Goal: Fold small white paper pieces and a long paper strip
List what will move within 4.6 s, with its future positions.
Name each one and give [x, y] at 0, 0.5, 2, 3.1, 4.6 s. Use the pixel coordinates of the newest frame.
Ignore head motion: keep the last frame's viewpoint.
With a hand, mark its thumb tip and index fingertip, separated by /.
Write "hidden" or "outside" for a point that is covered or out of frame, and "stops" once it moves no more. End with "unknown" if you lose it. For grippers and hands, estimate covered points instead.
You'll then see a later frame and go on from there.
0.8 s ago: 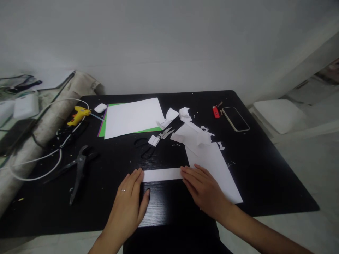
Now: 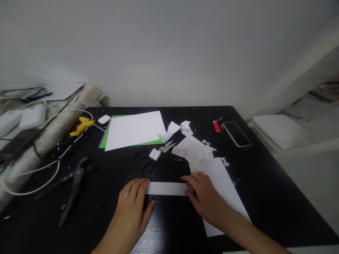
long white paper strip: [165, 188] [173, 188] [165, 177] [168, 174] [163, 195]
left hand: [150, 200]/[149, 183] [161, 190]/[166, 184] [173, 184]/[171, 178] [170, 177]/[169, 178] [177, 187]/[169, 182]
right hand: [189, 189]/[180, 181] [190, 188]/[183, 187] [177, 183]/[177, 175] [186, 158]/[186, 158] [175, 173]/[176, 167]

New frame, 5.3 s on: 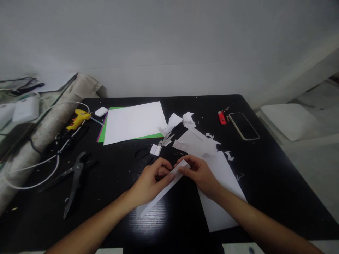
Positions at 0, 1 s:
left hand: [175, 175]/[171, 171] [175, 176]/[179, 177]

